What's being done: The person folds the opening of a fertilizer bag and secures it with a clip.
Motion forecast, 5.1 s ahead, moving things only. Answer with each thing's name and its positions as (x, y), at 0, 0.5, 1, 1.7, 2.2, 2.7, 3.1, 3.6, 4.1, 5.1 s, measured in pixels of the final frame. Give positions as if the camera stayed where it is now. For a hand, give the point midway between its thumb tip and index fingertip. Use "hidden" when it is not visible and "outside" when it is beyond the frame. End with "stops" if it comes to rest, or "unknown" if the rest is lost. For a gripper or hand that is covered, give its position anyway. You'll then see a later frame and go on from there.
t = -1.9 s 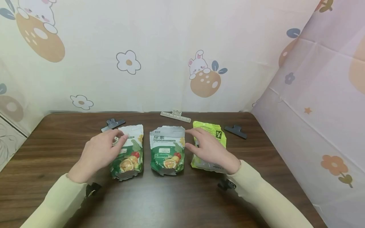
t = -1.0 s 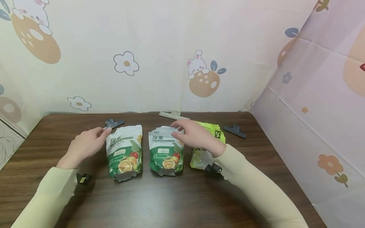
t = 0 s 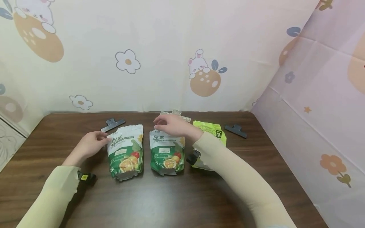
green and white fertilizer bag: (125, 152) (126, 152) (125, 151) (126, 149) (127, 149) (126, 149) (126, 149) (126, 146) (126, 144) (125, 138)
left hand: (113, 137) (113, 138) (114, 137) (114, 131) (114, 128) (113, 129) (112, 129) (109, 127) (108, 125) (106, 126)
right hand: (159, 126) (149, 125) (148, 127) (149, 128) (149, 122) (150, 122) (150, 122) (150, 119) (150, 116) (151, 115)

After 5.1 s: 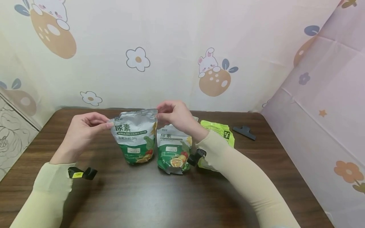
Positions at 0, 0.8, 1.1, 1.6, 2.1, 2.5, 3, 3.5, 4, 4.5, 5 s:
left hand: (115, 123) (121, 129) (121, 129) (122, 129) (124, 132) (124, 133) (122, 133) (123, 135) (126, 131) (129, 133) (130, 133)
right hand: (160, 114) (159, 115) (150, 113) (133, 119) (130, 123) (133, 121) (137, 120) (143, 119) (143, 120) (132, 126) (138, 126)

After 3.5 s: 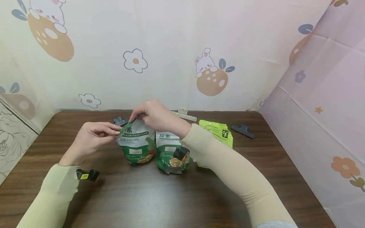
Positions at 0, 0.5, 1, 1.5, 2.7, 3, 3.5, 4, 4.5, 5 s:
left hand: (122, 136) (125, 132) (128, 133) (129, 134) (131, 135) (131, 137) (130, 140) (128, 142) stops
right hand: (141, 120) (141, 120) (131, 126) (136, 126) (131, 133) (133, 132) (135, 132) (138, 128) stops

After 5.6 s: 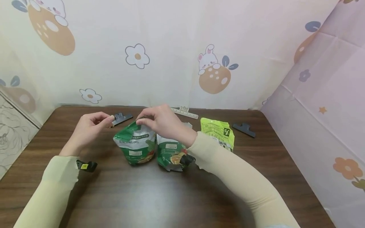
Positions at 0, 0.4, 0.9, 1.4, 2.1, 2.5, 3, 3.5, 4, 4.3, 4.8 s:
left hand: (117, 120) (120, 113) (120, 112) (124, 116) (123, 117) (124, 117) (127, 117) (126, 111) (123, 110) (119, 112) (118, 114)

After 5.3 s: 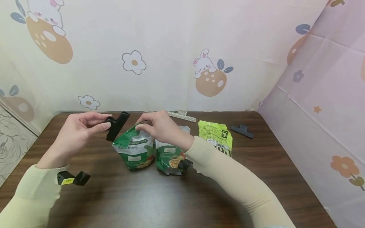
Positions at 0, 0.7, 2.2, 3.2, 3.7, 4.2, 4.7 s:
green and white fertilizer bag: (135, 148) (134, 147) (135, 147) (136, 145) (135, 143) (136, 140) (135, 144)
black bag clip: (116, 126) (123, 131) (126, 133) (126, 130) (125, 126) stops
left hand: (115, 122) (122, 126) (128, 131) (123, 141) (123, 139) (124, 135) (124, 135)
right hand: (140, 129) (141, 130) (141, 129) (150, 123) (150, 131) stops

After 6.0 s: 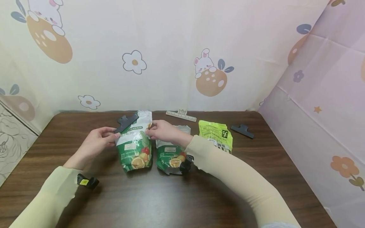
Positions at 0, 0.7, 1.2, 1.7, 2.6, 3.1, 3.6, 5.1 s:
green and white fertilizer bag: (135, 143) (134, 146) (134, 149) stops
black bag clip: (127, 122) (128, 128) (128, 131) stops
left hand: (122, 133) (123, 136) (124, 138) (124, 138) (125, 127) (139, 125) (155, 124) (164, 139)
right hand: (151, 128) (149, 141) (147, 144) (147, 142) (170, 128) (187, 126) (194, 125) (193, 135)

